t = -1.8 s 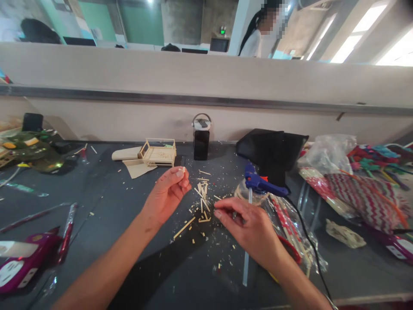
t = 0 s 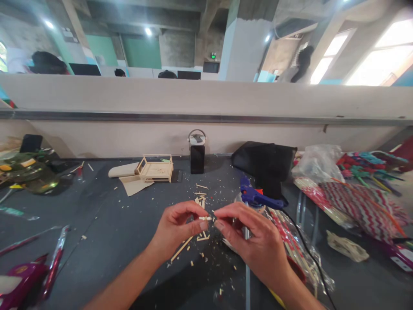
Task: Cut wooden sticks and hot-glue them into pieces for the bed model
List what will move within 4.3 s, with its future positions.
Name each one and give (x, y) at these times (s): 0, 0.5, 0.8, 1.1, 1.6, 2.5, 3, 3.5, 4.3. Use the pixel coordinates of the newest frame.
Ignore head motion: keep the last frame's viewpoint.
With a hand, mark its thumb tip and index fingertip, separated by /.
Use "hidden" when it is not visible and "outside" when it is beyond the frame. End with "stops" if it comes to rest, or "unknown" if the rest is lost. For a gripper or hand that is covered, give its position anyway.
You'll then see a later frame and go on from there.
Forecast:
blue hot glue gun: (256, 196) (256, 196) (256, 196) (256, 196) (256, 196) (282, 188) (272, 208) (243, 213) (241, 218)
small glued wooden stick assembly: (205, 219) (207, 221) (208, 220) (207, 223) (193, 205) (188, 206) (185, 201) (188, 205) (190, 207)
left hand: (208, 225)/(207, 219) (212, 229)/(210, 222) (213, 233)/(213, 219) (214, 230)/(212, 226) (197, 212)/(195, 208) (190, 212)/(191, 209) (187, 206)/(187, 205) (191, 210)/(190, 207) (192, 213)/(192, 209)
right hand: (220, 222)/(215, 222) (218, 221)/(214, 227) (219, 219)/(216, 225) (216, 223)/(212, 225) (271, 243)/(269, 241) (278, 203)/(280, 207) (265, 223)/(248, 212) (241, 221)/(230, 231) (235, 227)/(235, 239)

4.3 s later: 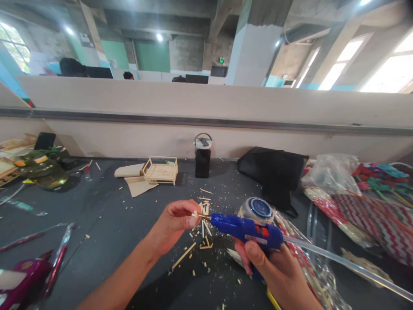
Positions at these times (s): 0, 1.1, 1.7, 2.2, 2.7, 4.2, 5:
blue hot glue gun: (252, 232) (289, 207) (255, 204) (259, 207) stops
small glued wooden stick assembly: (196, 214) (183, 204) (176, 202) (177, 203) (180, 204) (194, 219) (194, 218)
left hand: (197, 221)/(197, 216) (186, 211)/(185, 207) (179, 210)/(179, 205) (179, 212)/(179, 205) (182, 212)/(182, 206) (198, 229)/(196, 222) (197, 228)/(196, 221)
right hand: (243, 240)/(241, 252) (268, 214)/(276, 188) (256, 208)/(253, 193) (190, 244)/(189, 244) (193, 248)/(192, 251) (202, 220)/(200, 223) (200, 220)/(199, 225)

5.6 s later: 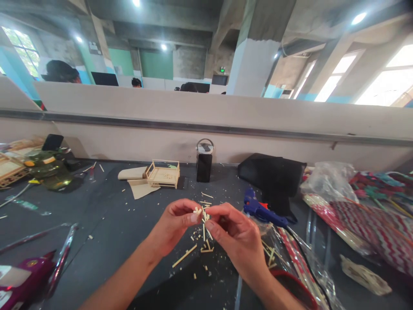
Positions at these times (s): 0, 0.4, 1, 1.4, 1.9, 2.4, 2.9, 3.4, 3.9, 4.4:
blue hot glue gun: (259, 209) (259, 209) (259, 209) (259, 209) (257, 208) (258, 209) (301, 203) (268, 233) (259, 234) (257, 235)
right hand: (206, 222)/(204, 215) (206, 218)/(203, 216) (209, 217)/(207, 220) (208, 219)/(206, 223) (264, 217)/(259, 193) (258, 215)/(256, 198) (303, 203)/(291, 201) (277, 239)/(253, 219) (268, 242)/(246, 217) (263, 242)/(243, 221)

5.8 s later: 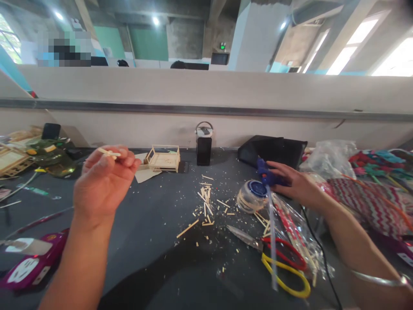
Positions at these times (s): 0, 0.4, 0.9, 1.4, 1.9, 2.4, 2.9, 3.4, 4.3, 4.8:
blue hot glue gun: (270, 177) (262, 182) (265, 184) stops
small glued wooden stick assembly: (108, 153) (57, 165) (115, 181) (156, 207) (175, 209) (176, 199) (180, 201) (181, 203) (177, 199) (176, 199)
left hand: (115, 157)/(112, 154) (74, 171)/(70, 166) (120, 188)/(118, 181) (157, 211)/(157, 206) (176, 212)/(176, 207) (178, 203)/(178, 201) (182, 206)/(181, 202) (183, 206)/(181, 204) (178, 202)/(176, 200) (178, 202)/(176, 199)
right hand: (268, 184)/(265, 163) (264, 187)/(256, 170) (232, 204)/(222, 198) (219, 240)/(214, 248) (211, 231)/(206, 234) (204, 238)/(198, 239) (203, 230)/(202, 234) (201, 247)/(201, 253) (211, 216)/(211, 222) (207, 217)/(208, 222)

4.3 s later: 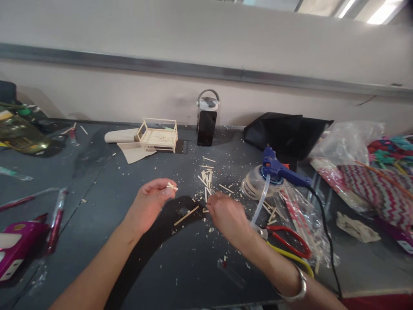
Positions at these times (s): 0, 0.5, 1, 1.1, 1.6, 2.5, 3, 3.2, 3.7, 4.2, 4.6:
small glued wooden stick assembly: (172, 187) (172, 187) (174, 188) (175, 188) (177, 190) (182, 193) (180, 192) (182, 193) (181, 191) (183, 195) (183, 195)
scissors with red and yellow handles: (267, 235) (267, 235) (267, 235) (267, 235) (267, 235) (268, 237) (256, 250) stops
left hand: (174, 191)/(172, 187) (174, 191)/(172, 187) (177, 192)/(176, 188) (178, 193)/(177, 189) (179, 195)/(178, 190) (183, 197)/(181, 192) (181, 196)/(178, 192) (182, 197)/(179, 193) (182, 196)/(179, 192) (185, 198)/(182, 195) (184, 200)/(183, 197)
right hand: (212, 203)/(211, 209) (208, 206)/(208, 211) (199, 199)/(198, 191) (199, 201)/(197, 192) (229, 192)/(227, 199) (264, 235)/(262, 229) (279, 235)/(273, 232) (296, 227)/(287, 223) (282, 217)/(278, 218) (277, 213)/(273, 216) (281, 216)/(278, 219)

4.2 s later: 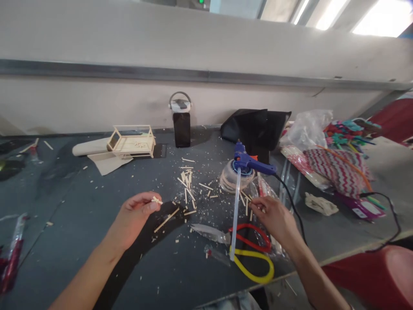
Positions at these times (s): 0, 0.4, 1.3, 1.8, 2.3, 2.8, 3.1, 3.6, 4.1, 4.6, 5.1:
small glued wooden stick assembly: (157, 201) (156, 201) (158, 209) (157, 212) (158, 211) (160, 213) (162, 214) (162, 216) (162, 216) (162, 216) (159, 211)
short wooden stick piece: hidden hidden (174, 209) (161, 212) (180, 210) (168, 210) (166, 213) (166, 216) (166, 216) (165, 217) hidden
left hand: (158, 204)/(156, 201) (158, 206)/(157, 203) (161, 214)/(160, 211) (161, 218)/(159, 212) (161, 217)/(160, 212) (164, 220)/(162, 215) (166, 221)/(165, 215) (167, 221)/(167, 217) (167, 222)/(167, 217) (167, 222)/(167, 218) (162, 217)/(161, 211)
right hand: (254, 204)/(251, 207) (256, 205)/(255, 209) (177, 207)/(176, 205) (165, 213)/(164, 214) (177, 202)/(176, 204) (175, 210)/(168, 207) (174, 213)/(168, 208) (173, 214)/(169, 211) (173, 215)/(168, 215) (172, 216)/(167, 217) (172, 214)/(167, 204)

